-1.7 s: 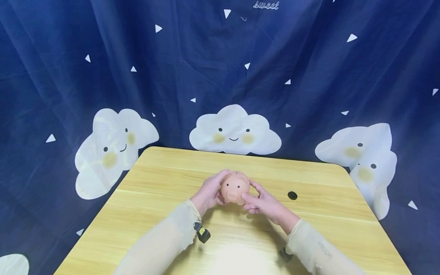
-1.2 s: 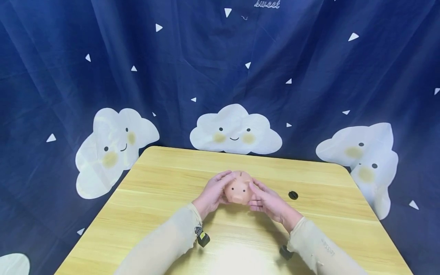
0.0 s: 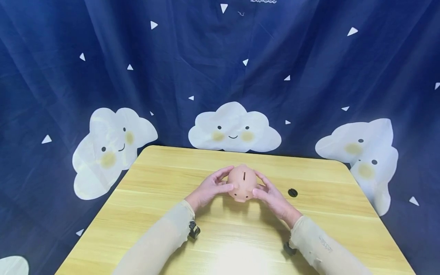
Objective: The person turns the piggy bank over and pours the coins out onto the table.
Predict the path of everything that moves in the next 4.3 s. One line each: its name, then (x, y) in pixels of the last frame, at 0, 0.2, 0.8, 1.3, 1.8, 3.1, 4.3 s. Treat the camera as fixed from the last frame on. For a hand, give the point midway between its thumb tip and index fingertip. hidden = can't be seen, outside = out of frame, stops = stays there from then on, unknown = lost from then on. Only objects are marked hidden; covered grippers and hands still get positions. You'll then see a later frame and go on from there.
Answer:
pink piggy bank: (242, 183) (242, 183) (240, 192) (241, 186) (240, 188) (240, 189) (240, 193)

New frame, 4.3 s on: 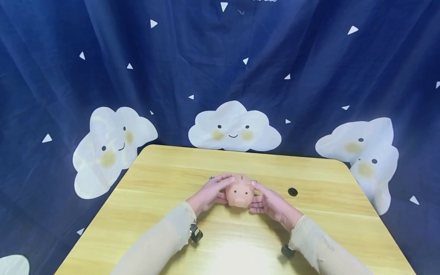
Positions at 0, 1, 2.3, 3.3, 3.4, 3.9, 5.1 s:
pink piggy bank: (240, 192) (242, 190) (243, 184) (242, 189) (242, 189) (244, 183) (245, 185)

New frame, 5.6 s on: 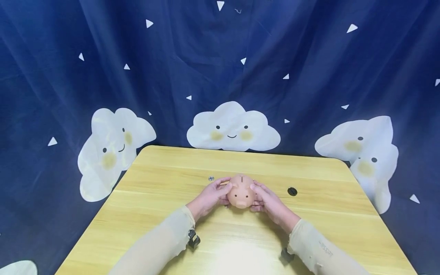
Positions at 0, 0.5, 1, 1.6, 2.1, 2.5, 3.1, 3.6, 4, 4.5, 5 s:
left hand: (231, 183) (230, 183) (231, 180) (231, 182) (234, 177) (233, 179) (232, 174) (232, 175) (232, 179) (231, 182) (234, 173)
right hand: (252, 185) (250, 186) (252, 183) (250, 187) (255, 179) (254, 181) (255, 182) (254, 178) (250, 178) (250, 185) (255, 176)

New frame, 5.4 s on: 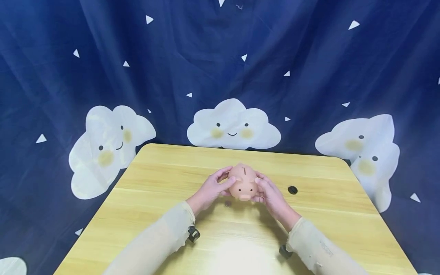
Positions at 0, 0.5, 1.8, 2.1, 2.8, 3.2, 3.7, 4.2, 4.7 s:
pink piggy bank: (243, 183) (243, 181) (243, 179) (244, 186) stops

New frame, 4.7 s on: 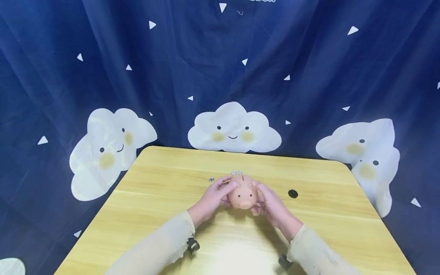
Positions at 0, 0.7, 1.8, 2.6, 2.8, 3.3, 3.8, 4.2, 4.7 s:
pink piggy bank: (243, 192) (243, 197) (242, 194) (244, 181) (243, 191) (244, 182) (244, 181) (243, 184) (242, 188)
left hand: (234, 180) (232, 185) (232, 182) (227, 173) (230, 178) (231, 178) (235, 174) (236, 176) (228, 174)

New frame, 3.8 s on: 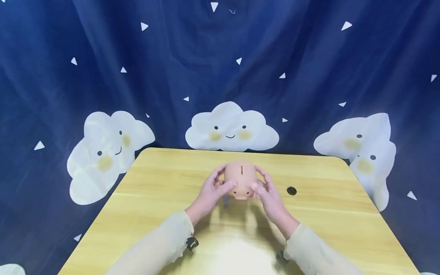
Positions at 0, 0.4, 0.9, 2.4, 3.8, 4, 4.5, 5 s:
pink piggy bank: (241, 180) (240, 184) (239, 187) (239, 186) (240, 179) (239, 190) (242, 177) (239, 196)
left hand: (231, 173) (232, 175) (225, 173) (228, 176) (228, 173) (227, 180) (231, 170) (229, 185)
right hand: (252, 175) (252, 181) (250, 183) (249, 177) (251, 175) (248, 182) (253, 172) (246, 189)

